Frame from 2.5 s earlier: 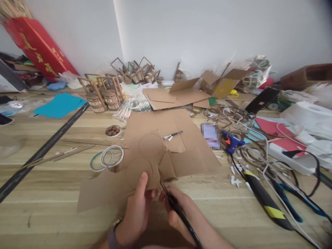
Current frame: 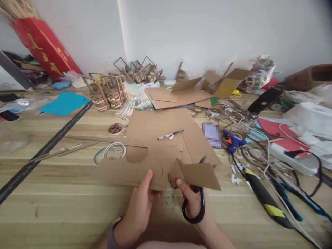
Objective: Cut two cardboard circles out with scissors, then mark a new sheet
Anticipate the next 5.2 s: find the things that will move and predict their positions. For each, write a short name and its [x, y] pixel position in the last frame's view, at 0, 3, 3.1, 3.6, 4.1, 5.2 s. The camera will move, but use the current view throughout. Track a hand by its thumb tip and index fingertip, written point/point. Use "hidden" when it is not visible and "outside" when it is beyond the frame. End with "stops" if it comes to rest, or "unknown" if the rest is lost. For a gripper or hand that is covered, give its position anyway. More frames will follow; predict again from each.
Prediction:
black scissors: [197, 199] [189, 203] [189, 202] [188, 203] [186, 204] [185, 202]
small cardboard scrap: [200, 176] [236, 184] stops
left hand: [157, 172]/[158, 177] [159, 176]/[163, 188] [159, 176]/[163, 186] [159, 177]/[163, 186] [158, 176]/[159, 179] [159, 178]/[161, 187]
right hand: [177, 177]/[176, 173] [187, 199]/[172, 200] [187, 201]/[173, 203] [183, 196]/[173, 204] [180, 202]/[171, 207] [178, 199]/[172, 207]

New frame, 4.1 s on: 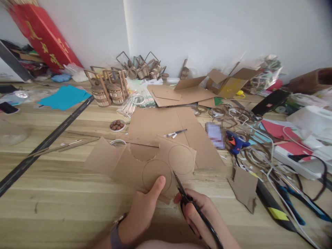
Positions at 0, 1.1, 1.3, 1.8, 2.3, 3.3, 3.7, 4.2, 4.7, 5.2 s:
black scissors: [191, 205] [190, 203] [190, 203] [190, 202] [189, 202] [189, 204] [189, 201] [189, 198] [190, 201] [188, 203]
left hand: [161, 175]/[162, 178] [162, 178]/[164, 186] [161, 176]/[162, 181] [162, 177]/[162, 180] [162, 177]/[164, 181] [160, 176]/[163, 182] [162, 177]/[164, 183] [160, 177]/[164, 185] [162, 179]/[165, 187] [163, 176]/[163, 183]
right hand: [186, 204]/[174, 207] [184, 201]/[176, 208] [184, 203]/[175, 208] [182, 202]/[175, 206] [182, 200]/[180, 210] [182, 204]/[177, 210] [183, 203]/[185, 212] [180, 197]/[185, 209] [175, 203]/[185, 211] [175, 203]/[183, 211]

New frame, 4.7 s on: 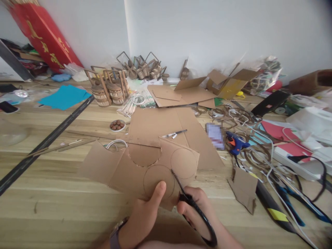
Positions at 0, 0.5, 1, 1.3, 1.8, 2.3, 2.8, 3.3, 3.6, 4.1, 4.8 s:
black scissors: [190, 202] [188, 204] [215, 200] [226, 190] [222, 179] [204, 194] [197, 206] [193, 203] [193, 203] [193, 202] [191, 200]
cardboard piece with drawn circles: [148, 172] [149, 170] [127, 148] [164, 169] [196, 156] [181, 164] [173, 164] [174, 171] [174, 173] [173, 173] [170, 172]
left hand: [162, 180]/[165, 187] [162, 176]/[163, 183] [136, 165]/[132, 156] [162, 175]/[157, 163] [149, 140]/[162, 150] [176, 173]/[171, 169] [165, 168]/[160, 163] [168, 175]/[163, 171] [170, 177]/[166, 173] [171, 177]/[167, 175] [168, 177]/[167, 177]
right hand: [175, 204]/[185, 212] [175, 204]/[182, 212] [208, 202]/[197, 198] [202, 178]/[204, 170] [199, 169]/[206, 165] [183, 179]/[190, 178] [194, 214]/[179, 206] [193, 207]/[186, 213] [193, 209]/[188, 214] [192, 209]/[188, 214] [189, 209]/[189, 212]

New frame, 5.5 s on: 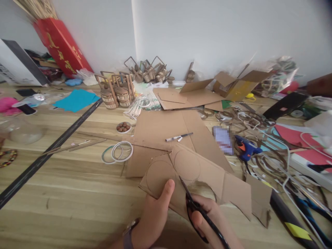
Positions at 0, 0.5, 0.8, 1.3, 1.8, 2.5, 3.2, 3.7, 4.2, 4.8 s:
black scissors: [196, 206] [198, 206] [197, 206] [198, 216] [201, 222] [199, 219] [199, 220] [200, 222] [201, 225] [207, 235]
cardboard piece with drawn circles: [174, 176] [173, 176] [171, 177] [168, 186] [166, 197] [168, 198] [167, 198] [167, 200] [168, 201] [169, 206]
left hand: [171, 178]/[168, 175] [176, 180]/[175, 181] [173, 181]/[174, 179] [174, 187]/[172, 180] [151, 180]/[153, 172] [167, 189]/[165, 182] [166, 189]/[165, 182] [166, 188]/[163, 184] [167, 189]/[163, 184] [169, 191]/[165, 186]
right hand: [192, 219]/[195, 223] [193, 212]/[195, 222] [193, 215]/[197, 223] [188, 218]/[195, 227] [192, 232]/[201, 229] [191, 226]/[195, 232] [190, 222]/[193, 230] [188, 220]/[195, 233] [186, 222]/[196, 235] [189, 213]/[190, 233]

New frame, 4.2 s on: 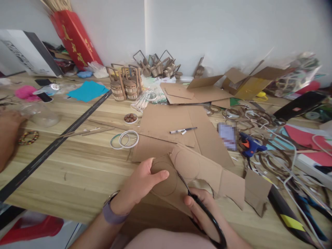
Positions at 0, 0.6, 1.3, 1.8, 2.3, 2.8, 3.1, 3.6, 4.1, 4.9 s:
black scissors: [198, 203] [203, 211] [195, 195] [202, 185] [204, 176] [198, 178] [199, 179] [194, 187] [193, 189] [194, 192]
cardboard piece with drawn circles: [169, 182] [170, 186] [170, 187] [165, 162] [174, 183] [170, 175] [167, 170] [165, 169] [165, 170] [166, 172]
left hand: [169, 172]/[166, 169] [171, 173]/[167, 171] [170, 173]/[168, 170] [162, 162]/[157, 152] [169, 173]/[167, 163] unknown
right hand: [185, 198]/[193, 213] [188, 192]/[188, 211] [188, 183]/[187, 202] [199, 178]/[187, 184] [185, 173]/[185, 169] [188, 167]/[182, 169] [181, 166]/[185, 177] [192, 187]/[181, 188] [190, 188]/[179, 192] [190, 188]/[186, 200]

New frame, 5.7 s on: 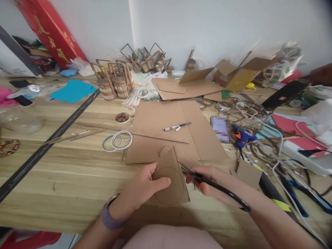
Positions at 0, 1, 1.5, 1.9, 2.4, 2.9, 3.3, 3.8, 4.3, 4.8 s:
black scissors: [205, 181] [207, 187] [208, 190] [207, 192] [206, 192] [205, 192] [203, 193] [203, 193] [203, 196] [204, 193]
cardboard piece with drawn circles: [169, 182] [169, 185] [171, 189] [170, 191] [170, 190] [170, 191] [170, 192] [169, 192] [169, 192] [166, 189]
left hand: [173, 181]/[174, 176] [172, 178]/[163, 184] [177, 187]/[164, 190] [176, 187]/[162, 190] [176, 185]/[163, 189] [178, 187]/[166, 189] [177, 187]/[166, 189] [178, 187]/[166, 189] [173, 182]/[166, 189] [171, 180]/[162, 186]
right hand: [193, 185]/[189, 185] [195, 192]/[198, 199] [200, 196]/[197, 202] [193, 198]/[194, 203] [184, 199]/[196, 204] [193, 189]/[201, 203] [195, 189]/[200, 204] [191, 189]/[200, 202] [196, 194]/[192, 201] [198, 191]/[186, 199]

